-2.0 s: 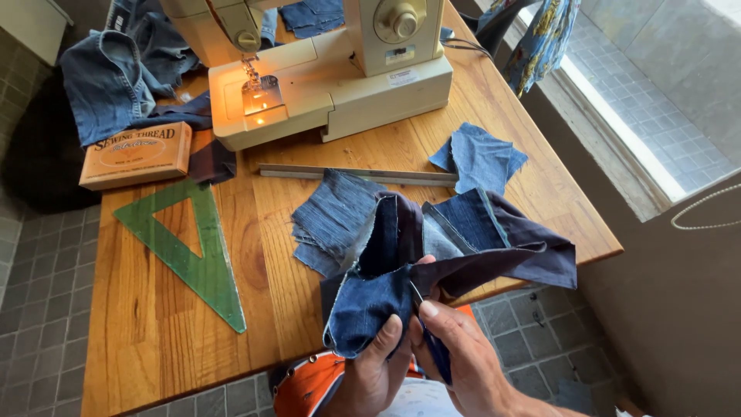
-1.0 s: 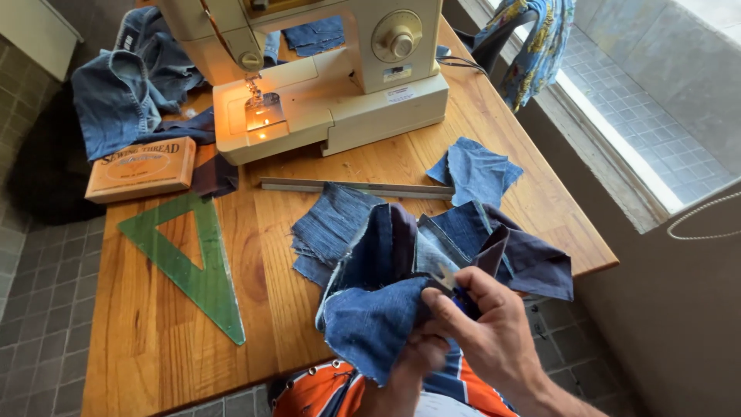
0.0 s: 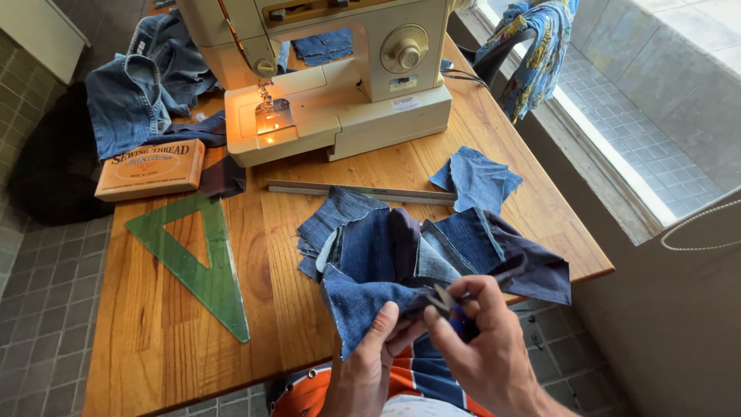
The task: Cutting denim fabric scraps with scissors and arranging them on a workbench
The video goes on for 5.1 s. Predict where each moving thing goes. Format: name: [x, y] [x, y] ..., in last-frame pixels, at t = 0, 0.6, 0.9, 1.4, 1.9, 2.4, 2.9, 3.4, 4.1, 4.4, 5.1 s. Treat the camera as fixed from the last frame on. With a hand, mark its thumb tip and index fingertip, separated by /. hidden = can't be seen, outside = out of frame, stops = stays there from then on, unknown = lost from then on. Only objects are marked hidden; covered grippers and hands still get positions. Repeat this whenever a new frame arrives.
blue-handled thread snips: [453, 309] [431, 340] [421, 354] [414, 335] [414, 334] [414, 331] [413, 331] [445, 251] [445, 235] [440, 262] [428, 299]
dark purple fabric piece: [446, 292] [461, 308] [456, 313] [458, 307] [460, 306] [458, 307] [455, 306] [451, 333] [413, 356] [394, 345] [398, 335]
left hand: [394, 304]/[414, 294] [375, 300]/[406, 276] [368, 302]/[404, 280] [379, 307]/[411, 277] [379, 310]/[412, 279] [381, 315]/[414, 277] [377, 315]/[414, 279] [388, 311]/[407, 292] [435, 312]/[433, 299] [407, 308]/[400, 314] [391, 297]/[391, 279]
right hand: [428, 318]/[447, 298] [420, 339]/[416, 363] [423, 367]/[418, 351] [416, 326]/[417, 364] [416, 328]/[420, 365] [415, 326]/[422, 364] [415, 335]/[425, 365] [413, 290]/[443, 277] [404, 277]/[430, 261] [413, 288]/[437, 278] [425, 321]/[413, 311]

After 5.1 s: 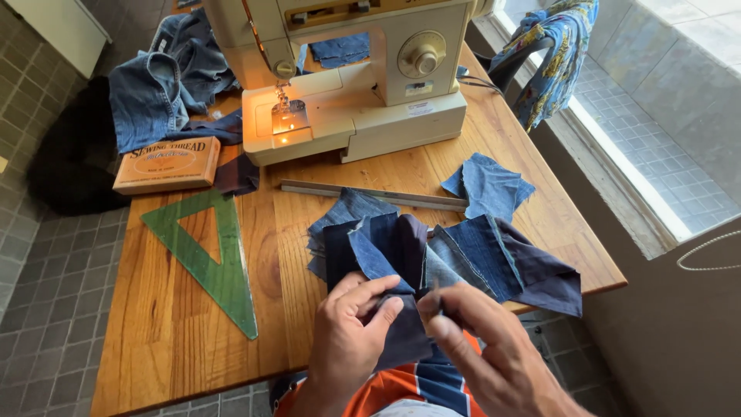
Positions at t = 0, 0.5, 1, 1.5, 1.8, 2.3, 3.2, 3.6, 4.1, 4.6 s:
denim patchwork strip: [411, 249] [414, 250] [414, 256] [416, 253] [416, 252] [412, 248] [386, 254] [407, 245] [408, 256] [419, 251]
blue-handled thread snips: [438, 301] [407, 363] [410, 365] [416, 362] [415, 362] [474, 300] [462, 197] [471, 185] [472, 184] [465, 199]
dark purple fabric piece: [405, 336] [449, 317] [456, 320] [458, 315] [460, 315] [434, 292] [423, 253] [451, 221] [442, 220] [427, 175]
left hand: [399, 298]/[400, 280] [420, 301]/[396, 263] [414, 336]/[381, 281] [415, 343]/[385, 287] [421, 333]/[386, 289] [404, 314]/[345, 283] [390, 220]/[405, 190] [404, 198]/[392, 200] [402, 217]/[380, 217] [406, 226]/[404, 211]
right hand: [435, 323]/[422, 312] [410, 381]/[377, 362] [414, 356]/[385, 370] [423, 347]/[395, 360] [421, 348]/[395, 358] [453, 299]/[452, 322] [414, 217]/[449, 210] [430, 190]/[460, 186] [426, 215]/[462, 193] [471, 180]/[468, 173]

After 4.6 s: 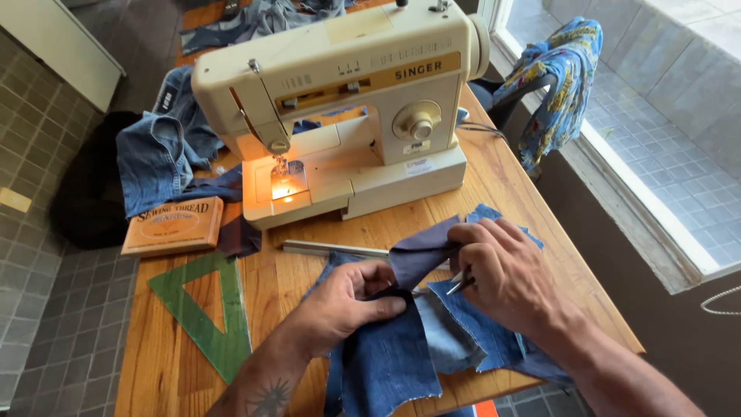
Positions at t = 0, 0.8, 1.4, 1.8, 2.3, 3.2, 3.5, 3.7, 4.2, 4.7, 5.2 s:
denim patchwork strip: [417, 336] [427, 348] [420, 349] [415, 346] [427, 342] [428, 351] [426, 353] [426, 355] [427, 357] stops
blue-handled thread snips: [462, 280] [481, 279] [475, 292] [478, 281] [468, 270] [453, 305] [447, 312] [442, 306] [440, 306] stops
dark purple fabric piece: [423, 253] [442, 274] [439, 281] [427, 271] [443, 284] [457, 284] stops
left hand: [403, 306]/[402, 287] [413, 308]/[440, 303] [407, 300]/[430, 257] [418, 304]/[430, 299] [427, 300]/[429, 288] [418, 315]/[439, 281] [415, 315]/[437, 279] [416, 313]/[437, 278] [417, 314]/[439, 278] [418, 318]/[441, 280] [422, 324]/[444, 282]
right hand: [469, 257]/[463, 257] [473, 294]/[471, 269] [448, 306]/[455, 314] [452, 280]/[458, 270] [449, 274]/[452, 277] [462, 306]/[467, 338] [454, 313]/[466, 346] [448, 308]/[462, 342] [444, 309]/[473, 338] [441, 305]/[462, 336] [438, 306]/[463, 337]

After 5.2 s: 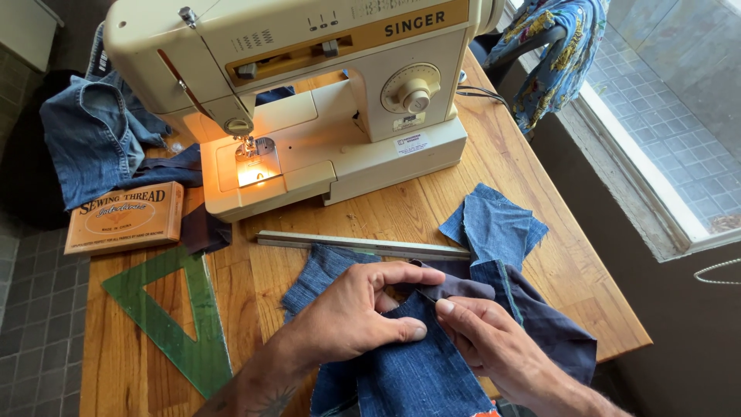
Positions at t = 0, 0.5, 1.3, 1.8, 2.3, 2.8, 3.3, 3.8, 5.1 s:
denim patchwork strip: [426, 366] [426, 363] [423, 366] [425, 369] [424, 340] [408, 339] [386, 353] [372, 357] [223, 403]
blue-handled thread snips: [434, 303] [440, 306] [430, 304] [434, 305] [427, 240] [421, 190] [442, 181] [442, 181] hidden
dark purple fabric piece: [459, 288] [455, 284] [453, 283] [453, 283] [436, 255] [390, 263] [379, 229] [433, 212] [433, 212]
left hand: [422, 332]/[446, 281] [416, 324]/[440, 276] [415, 325]/[442, 276] [414, 335]/[446, 271] [403, 318]/[422, 232] [352, 319]/[374, 250] [347, 270]/[349, 215] [232, 355]/[232, 337] outside
right hand: [437, 303]/[465, 336] [446, 307]/[467, 341] [436, 304]/[464, 334] [440, 305]/[454, 342] [463, 293]/[465, 326] [428, 195]/[425, 186] [399, 221]/[385, 198] [428, 303]/[414, 253] [472, 246]/[452, 234]

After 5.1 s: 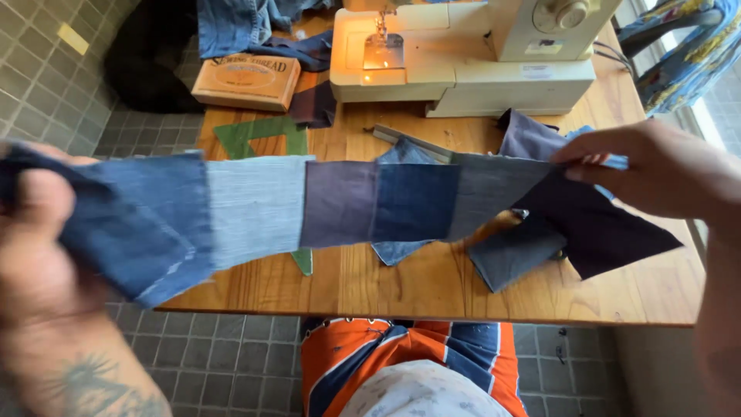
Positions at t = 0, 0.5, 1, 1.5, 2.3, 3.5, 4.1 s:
denim patchwork strip: [342, 205] [293, 208] [170, 214] [289, 237] [296, 229] [310, 251] [307, 248]
grey-blue denim scrap: [515, 253] [515, 253] hidden hidden [443, 275] [463, 184] [463, 184]
right hand: [574, 174]/[554, 161] [475, 175]/[467, 164] [434, 334]/[426, 318] [428, 349]/[420, 327] [494, 293]/[477, 288] [451, 240]/[469, 253] [451, 254]/[456, 248]

